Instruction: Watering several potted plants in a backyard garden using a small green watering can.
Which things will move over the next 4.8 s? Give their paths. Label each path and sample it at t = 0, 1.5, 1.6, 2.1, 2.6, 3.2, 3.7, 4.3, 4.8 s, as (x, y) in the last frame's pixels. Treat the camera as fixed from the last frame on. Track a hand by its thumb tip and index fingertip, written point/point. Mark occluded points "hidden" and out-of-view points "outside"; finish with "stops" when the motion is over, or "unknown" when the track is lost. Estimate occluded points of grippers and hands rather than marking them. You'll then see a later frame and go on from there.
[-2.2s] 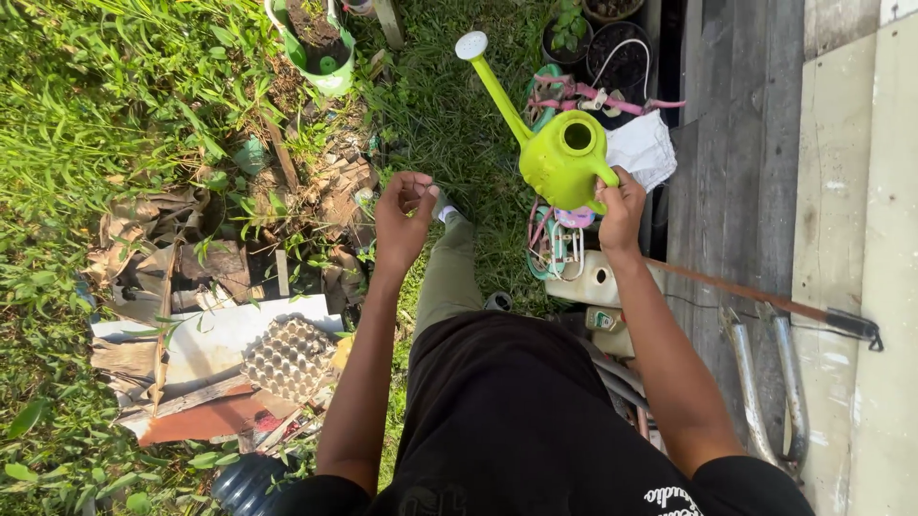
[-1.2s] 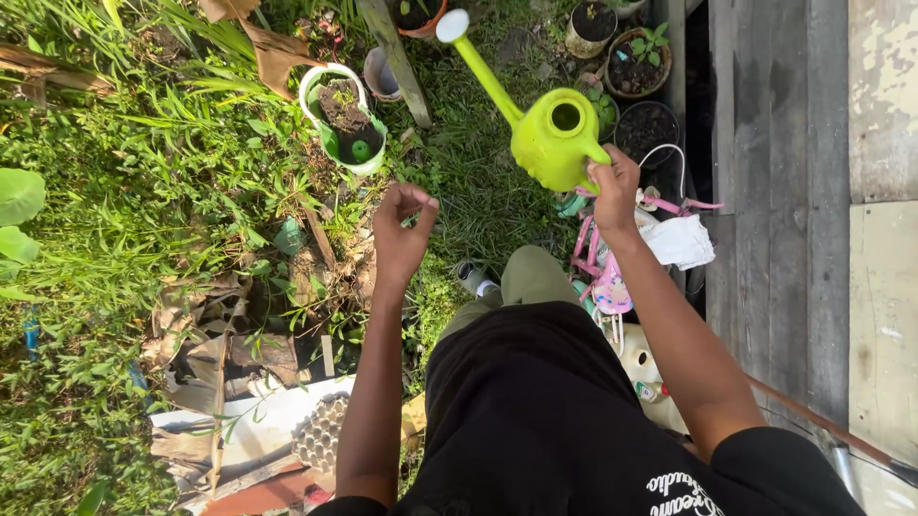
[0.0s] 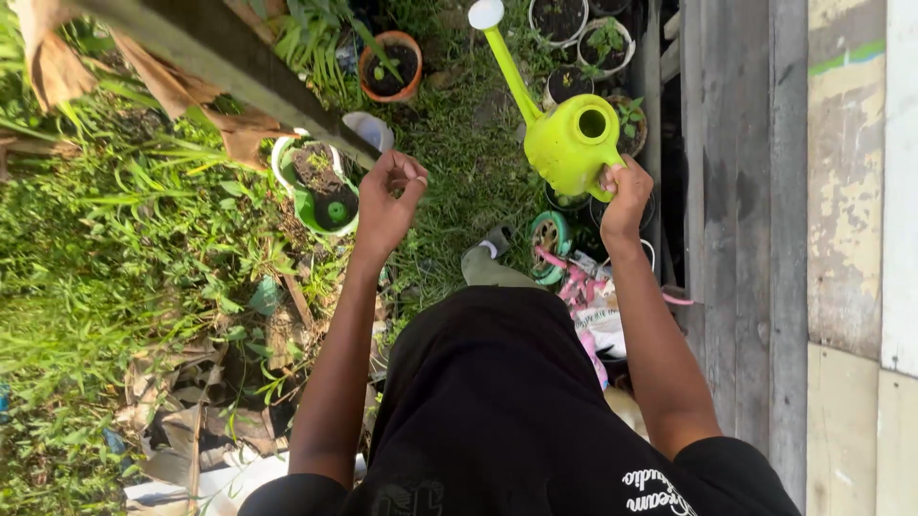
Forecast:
lime green watering can: (572, 146) outside outside outside outside outside outside outside outside
left hand: (420, 179)/(410, 178) outside outside outside outside outside outside outside outside
right hand: (617, 165)/(610, 182) outside outside outside outside outside outside outside outside

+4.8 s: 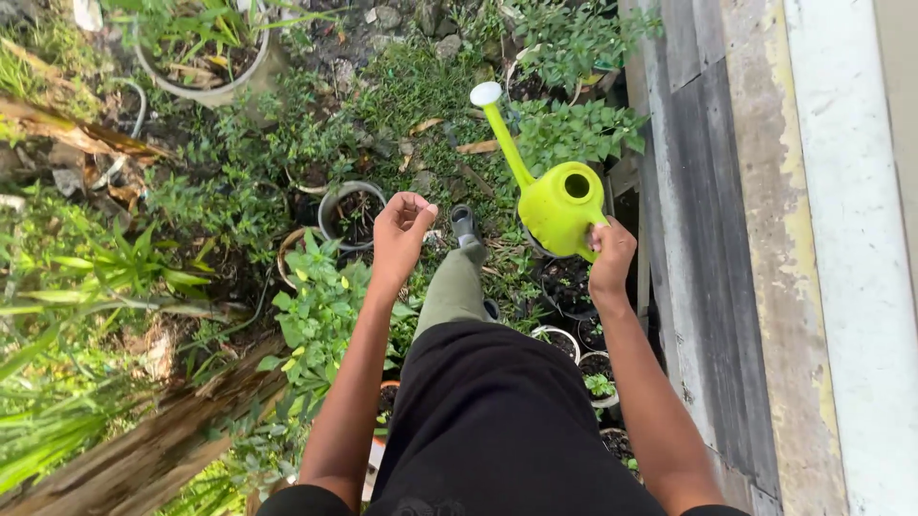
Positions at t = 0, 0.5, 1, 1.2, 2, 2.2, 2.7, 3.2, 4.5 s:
lime green watering can: (561, 209) (544, 137) (492, 6) outside outside outside outside outside outside
left hand: (432, 208)/(426, 209) (416, 150)/(415, 151) (331, 16)/(341, 14) outside (256, 6)/(265, 4) outside outside outside outside
right hand: (601, 227)/(597, 244) (587, 147)/(588, 164) (536, 2)/(537, 22) outside outside outside outside outside outside

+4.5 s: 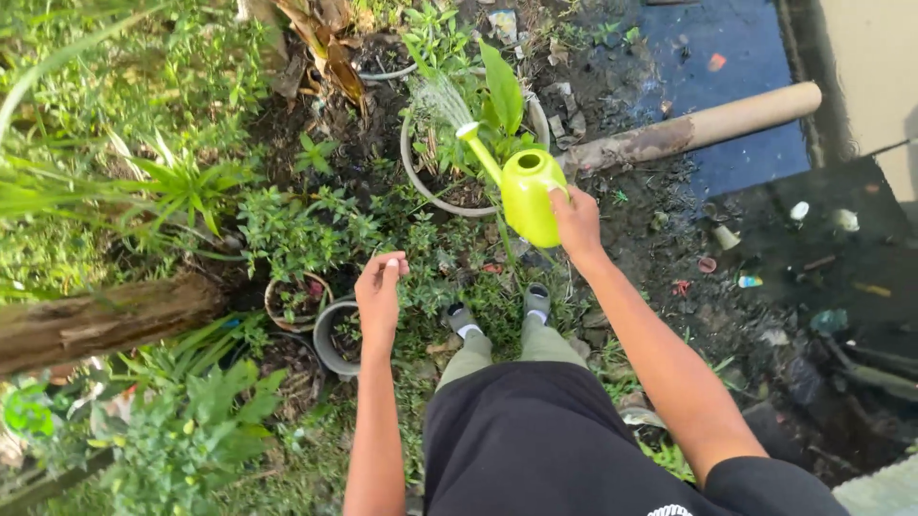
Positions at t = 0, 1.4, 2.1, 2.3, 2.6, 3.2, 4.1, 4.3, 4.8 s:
lime green watering can: (532, 195) (540, 197) (543, 201) (541, 211) (577, 208) (623, 214) (587, 173) (569, 167) (544, 197)
left hand: (394, 262)/(402, 256) (419, 262)/(425, 256) (415, 262)/(420, 256) (414, 262)/(420, 256) (439, 244)/(444, 240) (467, 232)/(472, 228) (445, 241)/(452, 236) (438, 245)/(444, 240) (420, 257)/(426, 251)
right hand: (555, 192)/(555, 208) (554, 186)/(560, 202) (554, 192)/(557, 206) (554, 199)/(560, 212) (588, 198)/(591, 212) (631, 202)/(631, 213) (600, 162)/(602, 176) (583, 156)/(583, 171) (551, 184)/(556, 191)

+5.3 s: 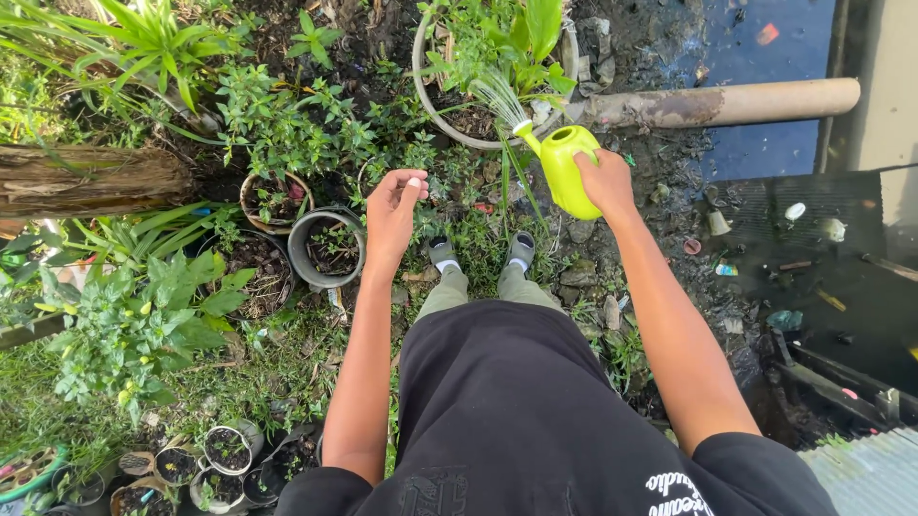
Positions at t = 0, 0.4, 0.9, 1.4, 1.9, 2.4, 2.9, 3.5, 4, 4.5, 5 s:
lime green watering can: (569, 169) (593, 176) (576, 171) (610, 138) (583, 152) (584, 114) (602, 136) (571, 94) (575, 74) (627, 65) (609, 64)
left hand: (416, 181)/(423, 175) (434, 174)/(441, 169) (431, 184)/(439, 180) (441, 180)/(448, 176) (445, 179)/(452, 175) (435, 185)/(442, 180) (443, 183)/(451, 178) (426, 191)/(433, 185) (434, 185)/(440, 179) (458, 169)/(465, 165) (459, 164)/(465, 159)
right hand: (578, 155)/(585, 164) (597, 162)/(606, 169) (584, 152)/(594, 160) (632, 108)/(635, 123) (592, 125)/(604, 134) (602, 82)/(605, 94) (616, 97)/(623, 111) (551, 117)/(564, 112) (555, 123)/(564, 112) (595, 109)/(606, 97) (582, 113)/(593, 100)

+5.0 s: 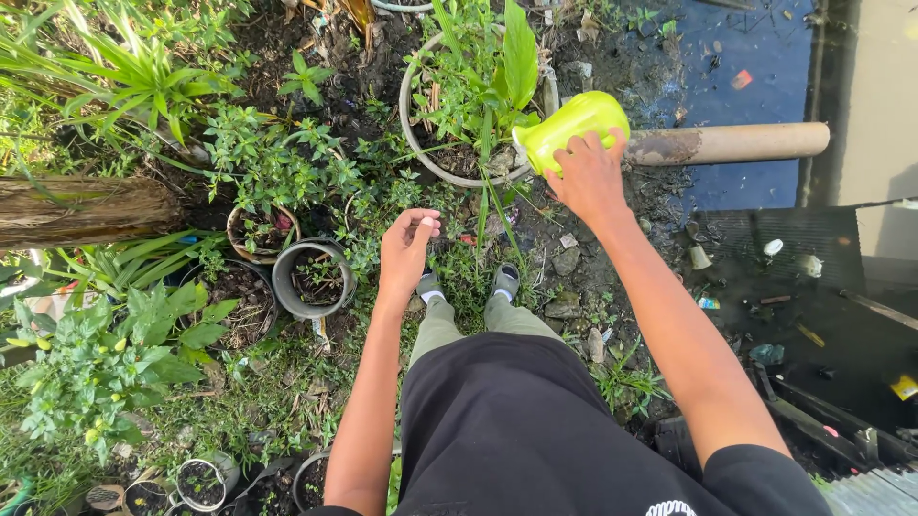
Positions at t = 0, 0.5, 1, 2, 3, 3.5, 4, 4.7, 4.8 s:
lime green watering can: (574, 130) (558, 128) (515, 171) (497, 216) (597, 230) (565, 240) (476, 282) (330, 411) (318, 429)
left hand: (430, 220)/(436, 215) (405, 218)/(413, 214) (361, 220)/(371, 215) (363, 216)/(356, 190) (467, 232)/(445, 218) (441, 300)/(407, 284) (376, 376)/(342, 374) outside outside
right hand: (549, 173)/(560, 161) (533, 170)/(543, 159) (544, 167)/(546, 177) (559, 204)/(553, 234) (659, 175)/(650, 207) (605, 169)/(613, 203) (491, 201)/(513, 227) (306, 342)/(345, 344) (289, 368)/(331, 367)

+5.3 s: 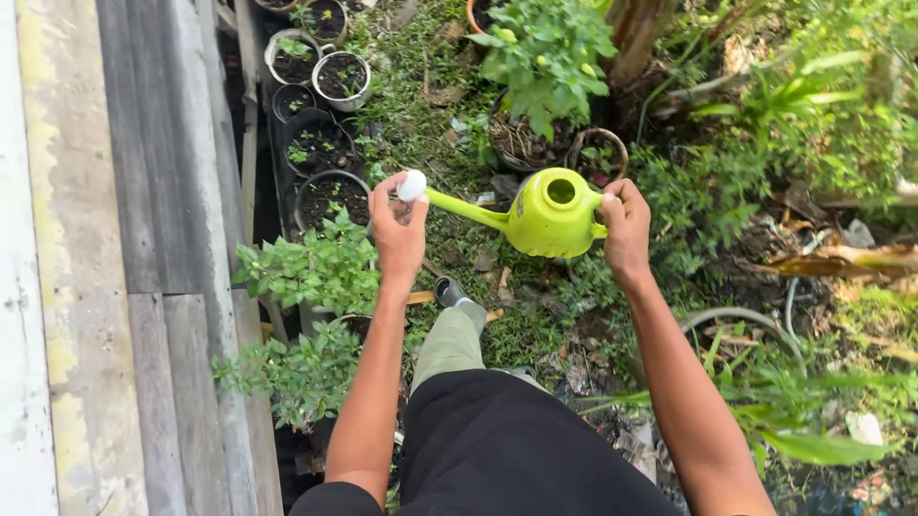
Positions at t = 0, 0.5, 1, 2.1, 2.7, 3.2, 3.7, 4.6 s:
lime green watering can: (551, 215) (461, 131) (429, 113) outside outside outside outside outside
left hand: (422, 198)/(405, 178) (335, 132)/(314, 114) (301, 119)/(276, 104) outside outside outside outside outside
right hand: (608, 196)/(608, 204) (514, 112)/(518, 118) (479, 92)/(482, 104) outside outside outside outside outside

